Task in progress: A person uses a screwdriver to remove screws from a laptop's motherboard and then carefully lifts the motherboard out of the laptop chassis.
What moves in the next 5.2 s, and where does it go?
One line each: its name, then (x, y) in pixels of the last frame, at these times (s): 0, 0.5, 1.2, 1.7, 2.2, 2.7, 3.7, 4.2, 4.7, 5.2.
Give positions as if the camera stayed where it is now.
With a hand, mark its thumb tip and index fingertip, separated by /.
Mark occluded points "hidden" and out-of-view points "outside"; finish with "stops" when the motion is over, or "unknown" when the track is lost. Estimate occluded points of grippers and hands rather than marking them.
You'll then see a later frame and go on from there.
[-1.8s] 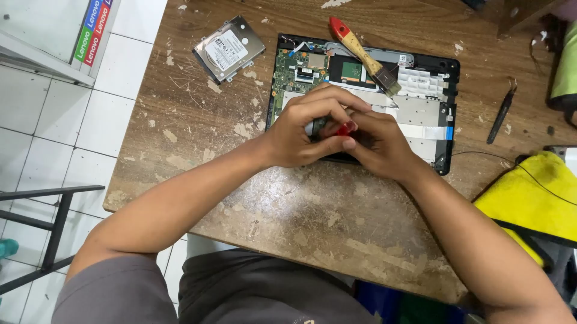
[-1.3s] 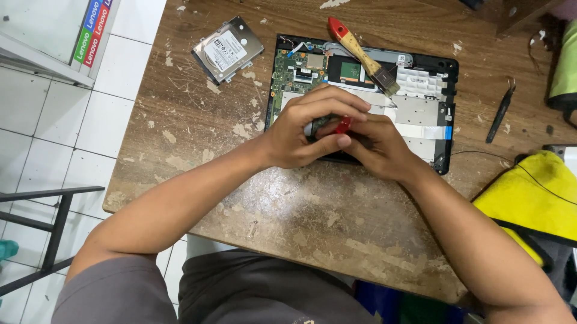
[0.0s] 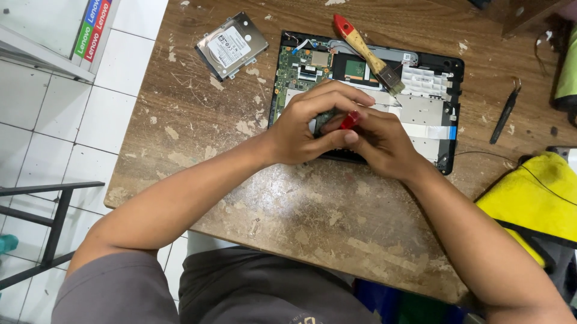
left hand: (361, 134)/(366, 118) (359, 126)/(367, 121) (362, 131)/(366, 120) (355, 128)/(369, 122) (358, 123)/(365, 121) (360, 124)/(367, 117) (365, 136)/(358, 125) (361, 130)/(368, 110) (361, 126)/(370, 111) (357, 121)/(369, 114)

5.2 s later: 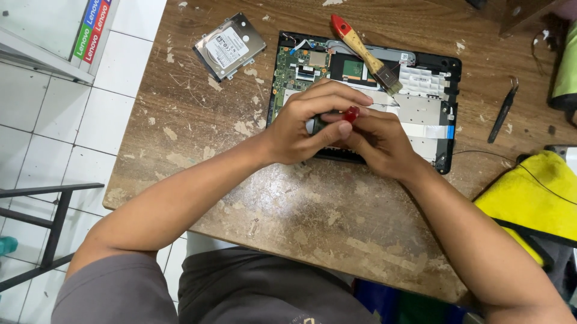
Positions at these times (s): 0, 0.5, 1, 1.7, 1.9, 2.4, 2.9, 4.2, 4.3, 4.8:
red-handled screwdriver: (350, 115) (350, 117) (348, 120) (379, 95) (382, 93) (372, 96) (365, 101) (294, 113) (296, 115) (294, 119)
left hand: (355, 121)/(367, 113) (356, 124)/(364, 116) (360, 130)/(358, 120) (348, 123)/(330, 130) (350, 135)/(337, 136) (350, 132)/(342, 127) (352, 138)/(337, 123) (285, 91)/(293, 81) (279, 99)/(290, 83) (282, 123)/(297, 112)
right hand: (336, 133)/(327, 132) (337, 134)/(330, 129) (332, 138)/(330, 129) (368, 106)/(370, 96) (368, 104)/(375, 95) (357, 107)/(366, 99) (350, 116)/(361, 105) (279, 125)/(284, 115) (280, 127)/(285, 117) (284, 131)/(287, 118)

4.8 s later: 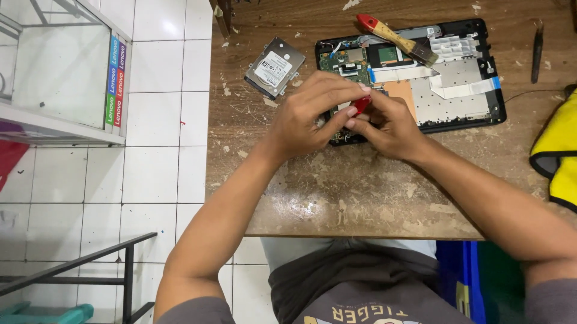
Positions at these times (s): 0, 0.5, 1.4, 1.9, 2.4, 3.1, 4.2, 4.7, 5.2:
red-handled screwdriver: (359, 106) (356, 110) (346, 119) (341, 124) (352, 116) hidden (351, 117) (355, 119) (355, 119)
left hand: (356, 111)/(368, 97) (361, 113)/(371, 101) (369, 120)/(354, 121) (370, 124)/(359, 125) (380, 112)/(359, 118) (364, 107)/(363, 107) (372, 124)/(365, 119) (372, 117)/(361, 114) (372, 116)/(365, 113)
right hand: (346, 122)/(346, 110) (345, 123)/(348, 113) (338, 127)/(354, 135) (346, 124)/(353, 130) (345, 131)/(349, 134) (345, 124)/(344, 127) stops

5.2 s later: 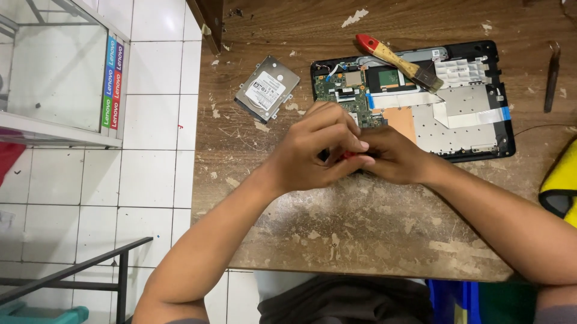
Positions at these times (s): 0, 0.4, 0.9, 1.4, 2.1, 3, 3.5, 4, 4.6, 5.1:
red-handled screwdriver: (351, 156) (343, 158) hidden hidden (347, 157) (345, 155) hidden hidden (339, 154) (342, 158)

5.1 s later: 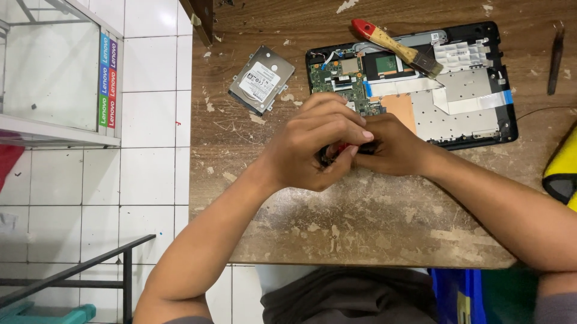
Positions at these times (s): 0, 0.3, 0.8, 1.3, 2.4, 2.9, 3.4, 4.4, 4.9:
left hand: (357, 150)/(365, 147) (361, 149)/(361, 147) (366, 149)/(357, 149) (365, 150)/(355, 148) (364, 146)/(357, 149) (366, 143)/(353, 150) (372, 158)/(358, 151) (365, 143)/(369, 141) (363, 142)/(370, 138)

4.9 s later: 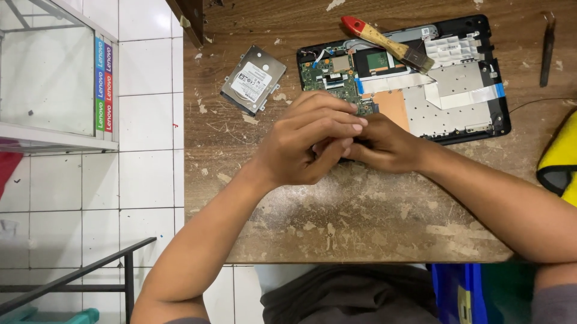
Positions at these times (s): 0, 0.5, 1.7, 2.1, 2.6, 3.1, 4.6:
red-handled screwdriver: hidden hidden hidden (335, 144) (339, 143) (339, 141) (335, 129)
left hand: (354, 139)/(361, 136) (351, 141)/(358, 136) (351, 140)/(359, 137) (358, 145)/(355, 137) (357, 146)/(353, 138) (360, 142)/(355, 142) (356, 126)/(352, 124)
right hand: (333, 145)/(329, 150) (335, 151)/(325, 154) (338, 147)/(326, 150) (340, 147)/(333, 148) (340, 148)/(330, 147) (346, 145)/(340, 144) (337, 137)/(329, 133)

